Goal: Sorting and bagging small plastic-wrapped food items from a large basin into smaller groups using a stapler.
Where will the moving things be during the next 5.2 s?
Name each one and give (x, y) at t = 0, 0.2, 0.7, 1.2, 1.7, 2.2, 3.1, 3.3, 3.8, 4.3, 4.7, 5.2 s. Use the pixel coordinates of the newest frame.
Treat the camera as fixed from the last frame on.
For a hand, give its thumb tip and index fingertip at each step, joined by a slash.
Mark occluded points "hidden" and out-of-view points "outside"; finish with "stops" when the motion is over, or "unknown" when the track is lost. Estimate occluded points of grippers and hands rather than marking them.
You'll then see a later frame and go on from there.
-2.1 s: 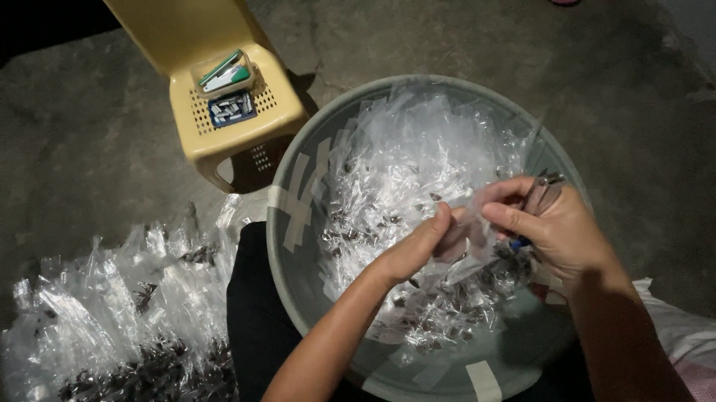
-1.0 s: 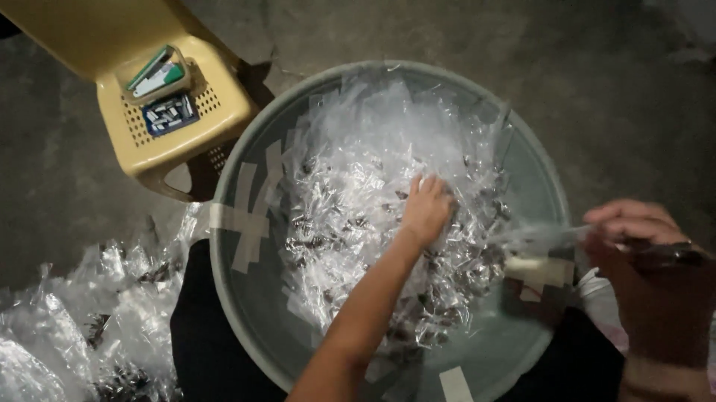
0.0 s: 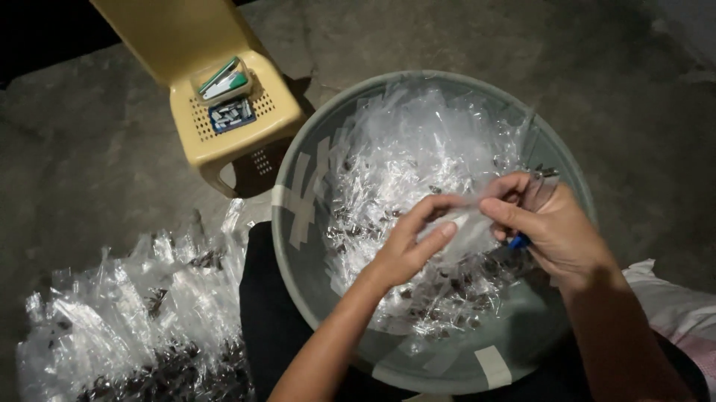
blue and silver stapler: (533, 205) (512, 206) (473, 210) (552, 181) (548, 192) (542, 193) (508, 165) (506, 177) (518, 202) (665, 215) (665, 205) (559, 195)
bunch of clear plastic food packets: (464, 233) (459, 235) (422, 240) (306, 279) (108, 331) hidden hidden hidden hidden hidden hidden hidden
bunch of clear plastic food packets: hidden hidden hidden hidden hidden hidden (446, 199) (443, 217) (474, 235) (564, 211) (557, 210) (483, 206)
left hand: (451, 230)/(462, 202) (463, 228)/(474, 246) (420, 229)/(426, 252) (311, 288)/(319, 292) (117, 337)/(98, 342) (454, 127)/(410, 126) (446, 170)/(446, 163) (408, 166)/(441, 181) (476, 259)/(472, 261) (433, 189)/(427, 175) (437, 170)/(432, 172) (460, 166)/(450, 164)
right hand: (491, 209)/(492, 200) (471, 210)/(475, 201) (468, 174)/(431, 180) (557, 141)/(545, 166) (528, 184)/(534, 172) (523, 173)/(529, 169) (467, 163)/(463, 149) (468, 165)/(469, 159) (486, 215)/(481, 204) (622, 214)/(621, 205) (605, 213)/(612, 197) (518, 194)/(515, 156)

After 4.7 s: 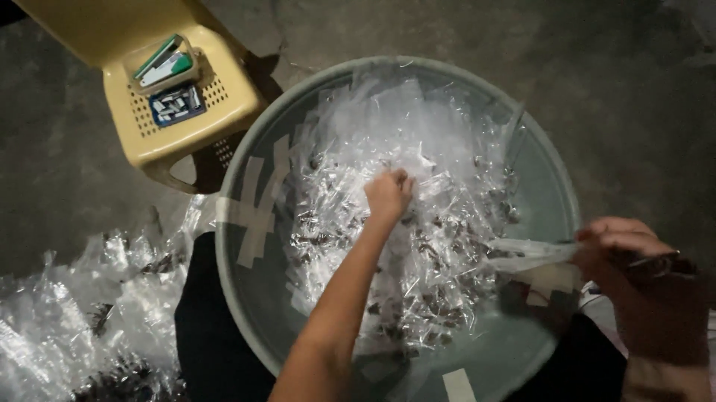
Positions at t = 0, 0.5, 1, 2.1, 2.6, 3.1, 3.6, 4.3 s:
blue and silver stapler: (657, 266) (530, 257) (538, 259) (487, 246) (416, 253) (553, 217) (497, 172) (442, 165)
bunch of clear plastic food packets: (531, 255) (442, 259) (414, 268) (398, 273) (391, 314) (14, 338) hidden hidden
left hand: (410, 180)/(404, 182) (416, 208)/(405, 203) (349, 240)/(356, 212) (386, 287)/(403, 321) (391, 310)/(394, 322) (24, 353)/(43, 351) (120, 281)/(87, 256) (386, 147)/(393, 139)
right hand: (586, 264)/(595, 248) (482, 253)/(482, 200) (480, 244)/(488, 229) (446, 212)/(449, 191) (415, 202)/(405, 253) (539, 186)/(537, 192) (476, 177)/(480, 173) (422, 171)/(424, 165)

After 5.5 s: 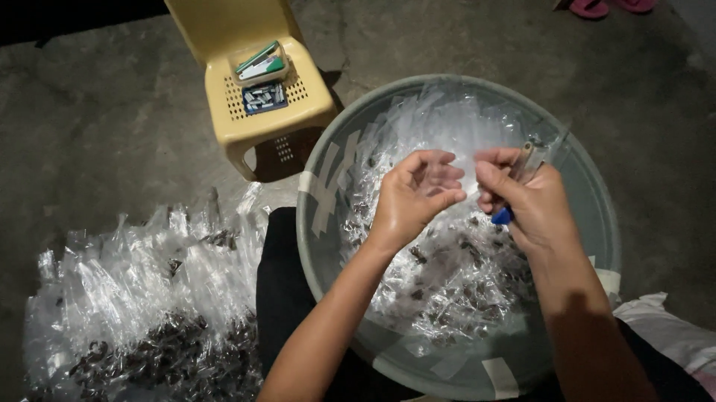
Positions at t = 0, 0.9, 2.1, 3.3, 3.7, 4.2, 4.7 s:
blue and silver stapler: (519, 179) (520, 184) (643, 231) (544, 200) (538, 204) (539, 192) (501, 205)
bunch of clear plastic food packets: (461, 208) (455, 210) (545, 234) (480, 218) (465, 232) (475, 221) (459, 225)
left hand: (468, 197)/(449, 155) (446, 185)/(441, 168) (428, 236)/(425, 240) (449, 236)/(470, 195) (477, 266)/(474, 199) (491, 227)/(494, 225) (455, 212)/(466, 234)
right hand: (480, 166)/(484, 158) (483, 169)/(479, 159) (610, 226)/(609, 226) (509, 201)/(492, 172) (494, 212)/(496, 199) (482, 187)/(498, 185) (486, 172)/(482, 177)

